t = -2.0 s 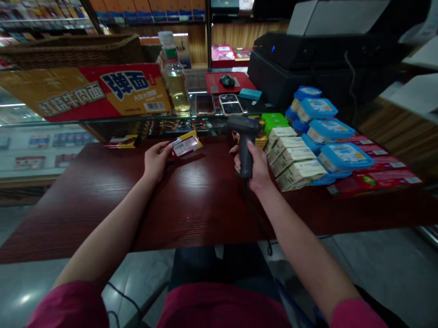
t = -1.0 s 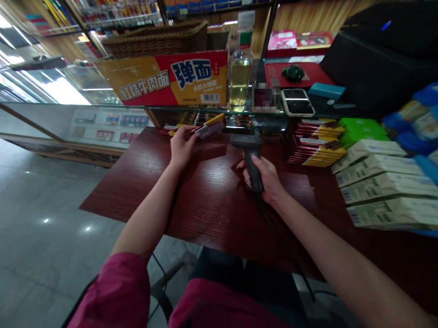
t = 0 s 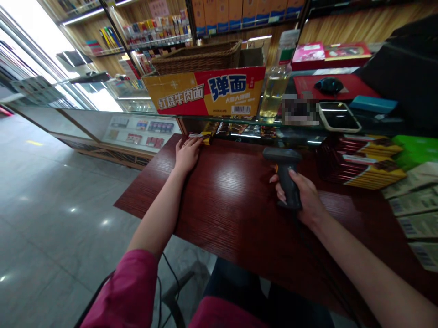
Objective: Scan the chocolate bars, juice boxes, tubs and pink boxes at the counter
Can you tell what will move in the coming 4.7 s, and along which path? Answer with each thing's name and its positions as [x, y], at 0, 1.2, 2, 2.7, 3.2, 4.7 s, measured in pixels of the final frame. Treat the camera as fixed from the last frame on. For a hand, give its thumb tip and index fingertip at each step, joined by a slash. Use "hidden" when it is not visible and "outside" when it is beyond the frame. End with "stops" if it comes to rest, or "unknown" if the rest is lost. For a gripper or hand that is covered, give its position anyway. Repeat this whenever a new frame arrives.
black barcode scanner: [285, 172] outside [276, 170] [282, 171] [279, 173] [429, 206]
red and yellow chocolate bar: [368, 164] [375, 170] [250, 150] [237, 135] [199, 135] [201, 132]
red and yellow chocolate bar: hidden hidden [367, 165] [367, 165] [367, 165] [347, 160]
left hand: [197, 149]/[204, 138] [327, 171]/[341, 164] [242, 146]/[243, 146] [226, 141]/[230, 136] [188, 140]/[192, 135] [311, 161]/[317, 156]
right hand: [287, 169]/[277, 171] outside [281, 170]/[273, 177] [288, 171]/[278, 177] [283, 171]/[273, 181] [433, 213]/[406, 210]

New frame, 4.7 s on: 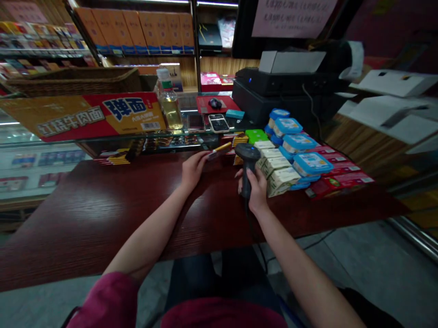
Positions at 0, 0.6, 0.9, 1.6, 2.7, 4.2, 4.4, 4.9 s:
black barcode scanner: [248, 165] [182, 166] [184, 166] [190, 166] [204, 159] [188, 161] [189, 161] [192, 161]
red and yellow chocolate bar: [218, 150] [168, 155] [169, 155] [110, 155] [112, 150] [112, 150] [112, 150] hidden
red and yellow chocolate bar: hidden [228, 152] [228, 152] [228, 152] [228, 152] [173, 146] [172, 147] [112, 148]
left hand: [206, 156]/[210, 152] [160, 157]/[163, 156] [160, 157]/[163, 156] [97, 165]/[104, 159] [136, 170]/[141, 155] [165, 151]/[165, 147] [164, 152]/[164, 148] [101, 158]/[105, 156]
right hand: [247, 168]/[245, 171] [181, 166]/[183, 172] [184, 167]/[186, 173] [189, 167]/[190, 171] [203, 161]/[205, 164] [187, 161]/[187, 164] [188, 161]/[186, 163] [192, 160]/[190, 164]

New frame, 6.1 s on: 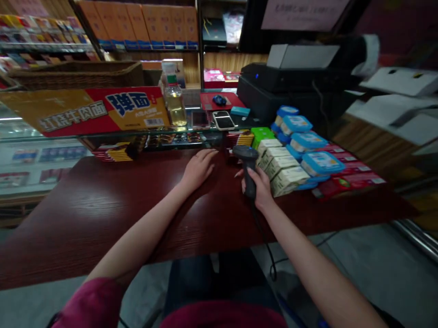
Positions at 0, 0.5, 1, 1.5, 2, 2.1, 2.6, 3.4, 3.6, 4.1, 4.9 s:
black barcode scanner: [248, 166] [257, 172] [192, 161] [193, 163] [198, 162] [197, 163] [196, 163] [229, 160] [252, 167] [249, 173] [187, 167]
red and yellow chocolate bar: [233, 154] [230, 156] [176, 152] [176, 154] [124, 141] [114, 145] stops
red and yellow chocolate bar: hidden hidden [243, 154] [243, 154] [243, 154] [243, 154] [243, 154] [243, 154] [237, 155] [220, 156] [178, 156]
left hand: [212, 165]/[219, 153] [218, 161]/[225, 155] [166, 154]/[169, 150] [167, 154]/[170, 151] [110, 150]/[114, 138] [102, 154]/[107, 144] [97, 159]/[106, 151] [155, 161]/[161, 150] [216, 163]/[221, 150] [210, 161]/[213, 155] [168, 154]/[174, 152]
right hand: [247, 169]/[247, 171] [258, 173]/[254, 175] [191, 160]/[193, 166] [190, 164]/[190, 167] [197, 162]/[198, 166] [197, 161]/[197, 166] [195, 163]/[193, 165] [229, 161]/[227, 163] [252, 168]/[250, 171] [251, 172]/[245, 176] [183, 168]/[186, 171]

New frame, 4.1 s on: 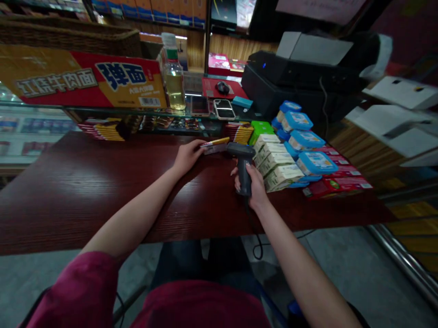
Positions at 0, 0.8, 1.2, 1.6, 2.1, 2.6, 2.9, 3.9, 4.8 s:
black barcode scanner: [243, 164] [180, 151] [186, 151] [189, 151] [187, 153] [210, 143] [245, 157] [179, 148] [189, 149]
red and yellow chocolate bar: [216, 145] [172, 140] [169, 139] [96, 121] [100, 119] [98, 117] [96, 116] [96, 116] hidden
red and yellow chocolate bar: hidden [236, 147] [236, 147] [236, 147] [236, 147] [236, 147] [221, 145] [169, 140] [105, 111]
left hand: [206, 148]/[209, 143] [162, 137]/[168, 135] [158, 143]/[163, 139] [79, 131]/[86, 124] [89, 133]/[92, 117] [106, 134]/[106, 115] [216, 153]/[222, 139] [159, 135]/[162, 134] [93, 122]/[92, 105]
right hand: [246, 163]/[239, 167] [176, 152]/[179, 155] [183, 148]/[186, 154] [186, 148]/[189, 155] [185, 150]/[184, 154] [213, 142]/[208, 145] [246, 160]/[243, 159] [178, 151]/[178, 157] [188, 149]/[188, 156]

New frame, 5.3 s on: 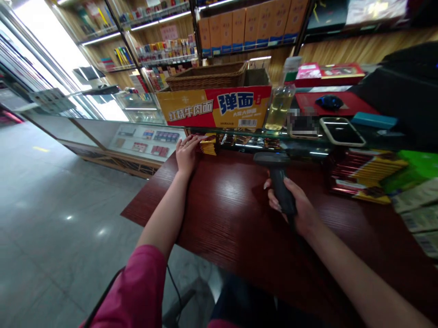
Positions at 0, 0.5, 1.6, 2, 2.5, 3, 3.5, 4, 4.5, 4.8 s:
black barcode scanner: [277, 177] [291, 180] [382, 210] [293, 183] [299, 185] [299, 186] [295, 186] [322, 180] [423, 218] [423, 217]
red and yellow chocolate bar: [359, 189] [359, 189] [292, 173] [261, 164] [259, 163] [208, 136] stops
left hand: [195, 145]/[203, 139] [201, 150]/[208, 137] [278, 167]/[280, 166] [252, 159]/[254, 158] [250, 159]/[252, 158] [197, 141]/[201, 137] [194, 142]/[196, 133] [201, 151]/[205, 133] [337, 198]/[354, 179] [324, 194]/[336, 187]
right hand: [281, 178]/[272, 180] [293, 180]/[286, 181] [392, 220]/[366, 211] [292, 187]/[288, 188] [300, 189]/[292, 187] [298, 188]/[289, 187] [296, 188]/[287, 185] [319, 186]/[315, 189] [424, 219]/[407, 218] [424, 221]/[405, 219]

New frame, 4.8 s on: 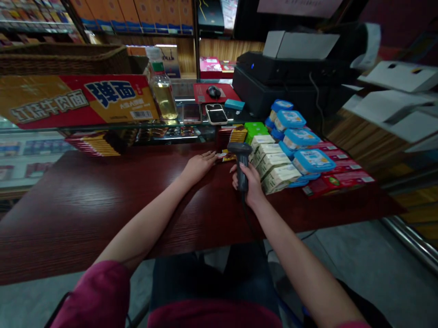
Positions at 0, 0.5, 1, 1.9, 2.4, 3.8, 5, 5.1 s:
black barcode scanner: [242, 162] [182, 160] [183, 161] [185, 166] [184, 168] [224, 169] [183, 168] [183, 168]
red and yellow chocolate bar: [227, 156] [169, 149] [166, 151] [84, 180] [95, 168] stops
red and yellow chocolate bar: hidden [219, 128] [219, 128] [219, 128] [219, 128] [177, 151] [84, 164] [78, 165]
left hand: [214, 165]/[220, 157] [159, 148]/[164, 153] [157, 148]/[163, 152] [102, 186]/[106, 177] [112, 174]/[105, 162] [169, 155]/[170, 152] [85, 171]/[92, 167] [78, 176]/[85, 171]
right hand: [239, 164]/[240, 166] [182, 162]/[184, 166] [180, 164]/[181, 165] [181, 168]/[182, 169] [181, 168]/[181, 169] [222, 170]/[221, 172] [181, 169]/[181, 170] [179, 170]/[179, 170]

